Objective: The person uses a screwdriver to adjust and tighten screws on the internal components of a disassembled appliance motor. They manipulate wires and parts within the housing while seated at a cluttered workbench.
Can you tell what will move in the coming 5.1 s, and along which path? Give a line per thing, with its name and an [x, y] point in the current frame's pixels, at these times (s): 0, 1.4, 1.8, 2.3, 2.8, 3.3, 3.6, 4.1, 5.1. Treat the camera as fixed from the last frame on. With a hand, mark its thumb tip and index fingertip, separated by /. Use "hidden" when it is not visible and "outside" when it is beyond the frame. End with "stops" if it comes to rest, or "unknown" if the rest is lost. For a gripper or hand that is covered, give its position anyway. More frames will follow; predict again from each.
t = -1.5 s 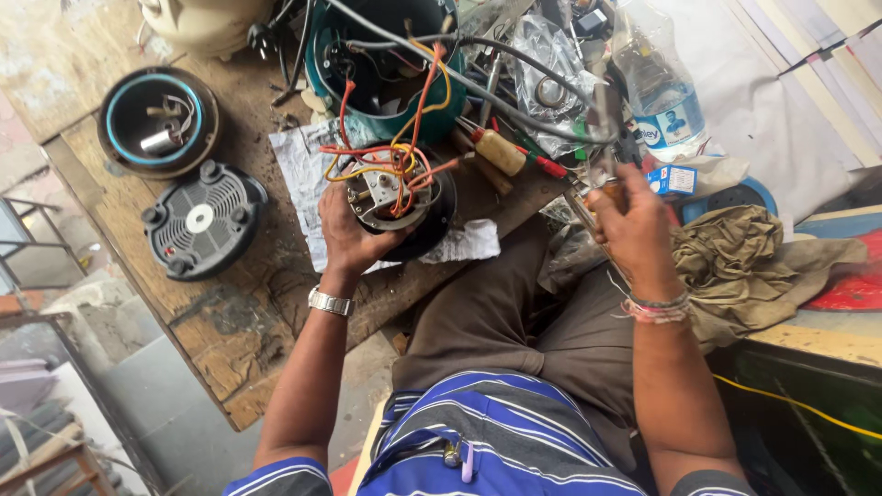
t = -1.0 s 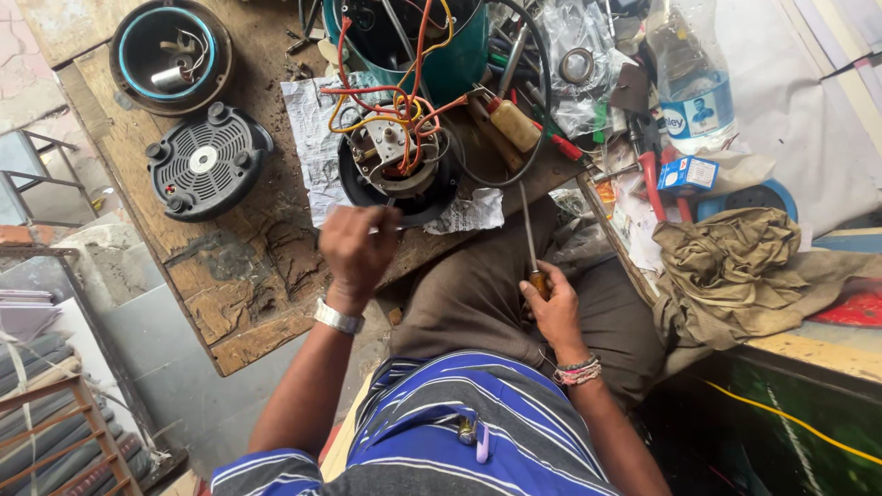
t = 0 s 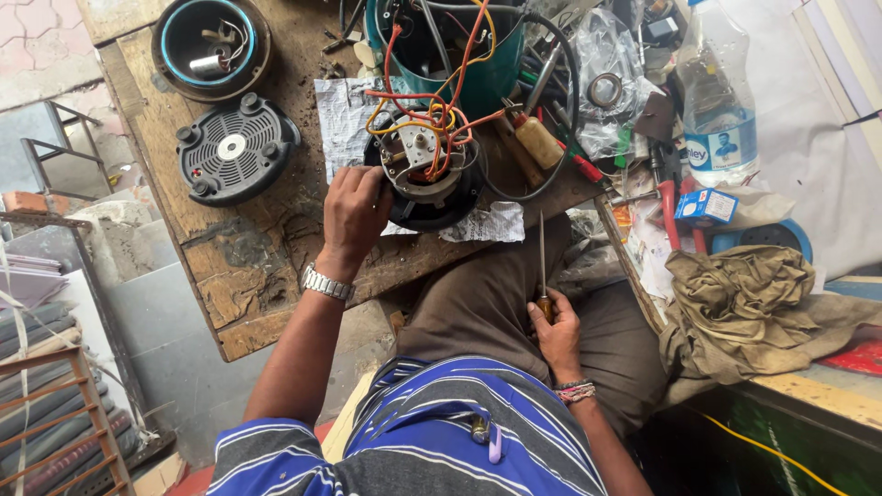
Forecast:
orange-handled screwdriver: [544, 291] [539, 286] [544, 281] [544, 281] [547, 284] [548, 283] [550, 281] [545, 272] [548, 272]
wired electric motor on round black base: [423, 171] [423, 164] [425, 162] [425, 162] [425, 165] [426, 163] [427, 159] [427, 159] [426, 144]
left hand: [386, 183]/[383, 170] [387, 192]/[380, 185] [400, 209]/[389, 228] [376, 148]/[370, 137] [396, 125]/[399, 114] [400, 105]/[399, 95] [320, 193]/[309, 184] [336, 185]/[315, 168] [415, 71]/[419, 58]
right hand: [531, 304]/[541, 289] [528, 299]/[537, 285] [531, 295]/[540, 281] [530, 297]/[541, 284] [532, 296]/[543, 284] [532, 296]/[543, 284] [532, 294]/[543, 282] [528, 288]/[537, 274] [528, 286]/[539, 270]

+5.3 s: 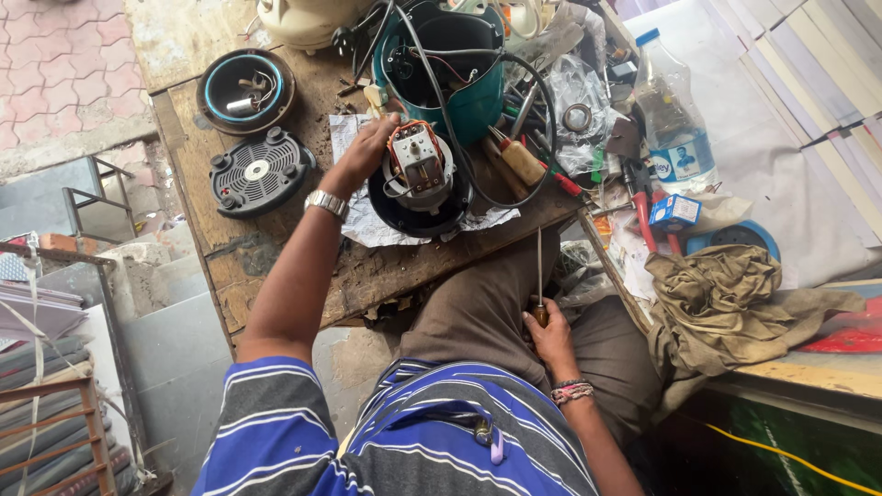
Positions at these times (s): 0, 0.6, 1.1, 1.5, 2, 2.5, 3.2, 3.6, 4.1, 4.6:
orange-handled screwdriver: [540, 296] [541, 299] [571, 264] [521, 153] [461, 116] [457, 120] [455, 118] [455, 118] [456, 117] hidden
wired electric motor on round black base: [419, 175] [422, 174] [429, 173] [426, 188] [429, 195] [426, 199] [419, 205] [423, 193] stops
left hand: [399, 109]/[415, 122] [425, 212]/[360, 173] [437, 203]/[369, 124] [453, 200]/[460, 158] [457, 188]/[463, 178] [463, 189]/[458, 181] [464, 176]/[467, 164] [467, 166]/[461, 156] [469, 162]/[456, 163] [459, 174]/[461, 163]
right hand: [523, 309]/[533, 294] [524, 316]/[538, 297] [575, 279]/[594, 251] [525, 158]/[551, 93] [446, 135]/[452, 65] [436, 127]/[434, 82] [427, 114]/[432, 138] [447, 46]/[445, 82] [457, 34]/[452, 74] [469, 39]/[459, 67]

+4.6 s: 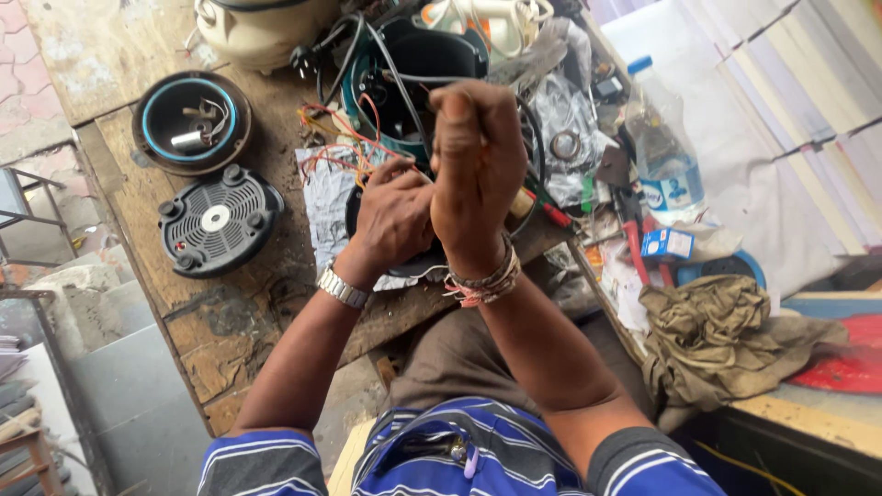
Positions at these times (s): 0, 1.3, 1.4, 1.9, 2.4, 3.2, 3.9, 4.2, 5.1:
orange-handled screwdriver: hidden [446, 177] [445, 177] [437, 175] [430, 153] [430, 153] [434, 157] [449, 153] [486, 239]
left hand: [441, 209]/[443, 199] [448, 200]/[433, 203] [447, 198]/[431, 203] [443, 195]/[449, 183] [439, 185]/[438, 182] [443, 186]/[434, 183] [447, 191]/[439, 188] [445, 210]/[434, 194] [449, 201]/[435, 186]
right hand: [454, 102]/[442, 124] [433, 133]/[415, 144] [424, 121]/[418, 135] [433, 168]/[420, 138] [425, 136]/[426, 101] [423, 151]/[431, 129] [430, 147]/[416, 135] [446, 150]/[446, 128] [490, 246]/[484, 224]

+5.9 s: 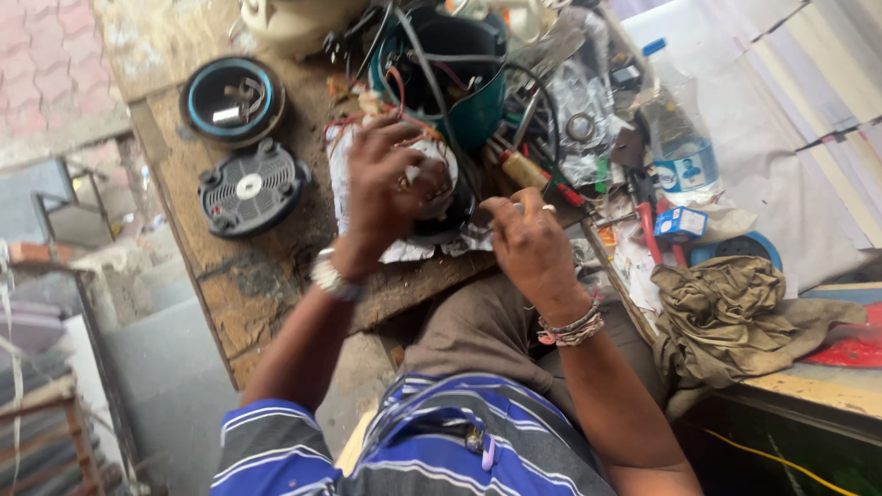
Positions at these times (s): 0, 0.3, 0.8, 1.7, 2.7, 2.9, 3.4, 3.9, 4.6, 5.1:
orange-handled screwdriver: [499, 218] [491, 230] [509, 221] [518, 151] [460, 125] [461, 122] hidden hidden [453, 155] [442, 144]
wired electric motor on round black base: [430, 190] [430, 190] [430, 190] [433, 196] [435, 203] [436, 202] [434, 207] [428, 213] [430, 210] [426, 204]
left hand: [430, 173]/[417, 173] [313, 256]/[303, 253] [366, 204]/[366, 212] [461, 207]/[460, 179] [453, 193]/[457, 179] [453, 193]/[460, 182] [450, 194]/[452, 181] [456, 213]/[463, 204] [462, 200]/[453, 190] [456, 192]/[446, 186]
right hand: [495, 225]/[488, 202] [500, 226]/[489, 204] [499, 229]/[510, 187] [495, 162]/[527, 93] [437, 141]/[454, 59] [436, 138]/[454, 67] [423, 105]/[422, 94] [431, 105]/[427, 139] [424, 112]/[430, 150] [434, 131]/[420, 99]

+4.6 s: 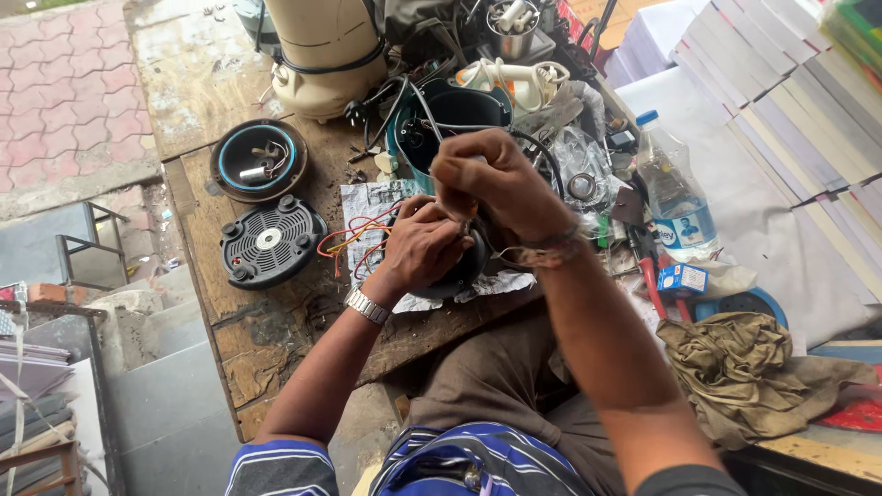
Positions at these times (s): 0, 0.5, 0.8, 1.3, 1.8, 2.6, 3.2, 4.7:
orange-handled screwdriver: [467, 209] [455, 196] [479, 175] [478, 177] [466, 197] [453, 207] stops
right hand: [442, 172]/[445, 203] [448, 184]/[435, 155] [431, 151]/[432, 142] [432, 163]/[422, 169] [425, 180]/[465, 156] [441, 172]/[455, 138] [465, 185]/[428, 158] [446, 175]/[471, 149]

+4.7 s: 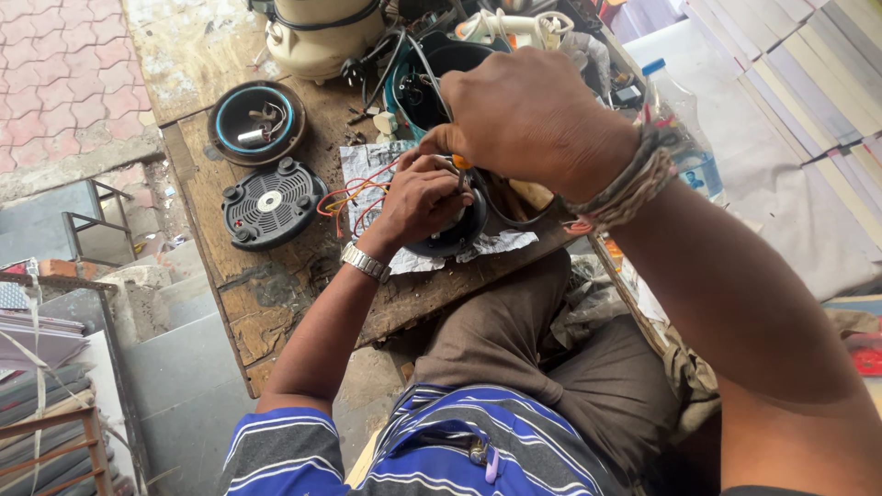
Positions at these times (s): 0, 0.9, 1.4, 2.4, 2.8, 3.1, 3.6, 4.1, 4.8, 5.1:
orange-handled screwdriver: [459, 163] [462, 164] [462, 163] [461, 180] [468, 170] [586, 192] [568, 290] [570, 290] [568, 291] [576, 290]
left hand: [471, 201]/[460, 196] [470, 203]/[459, 198] [469, 203]/[459, 198] [443, 203]/[432, 195] [449, 237]/[452, 221] [448, 217]/[450, 192] [461, 214]/[448, 205] [467, 209]/[449, 212] [465, 208]/[451, 208] [347, 244]/[339, 242]
right hand: [449, 134]/[474, 107] [451, 140]/[458, 115] [445, 143]/[432, 118] [430, 139]/[442, 107] [459, 167]/[477, 129] [622, 195]/[629, 185] [596, 299]/[597, 299] [598, 299]/[600, 297] [596, 303]/[598, 300] [602, 302]/[611, 297]

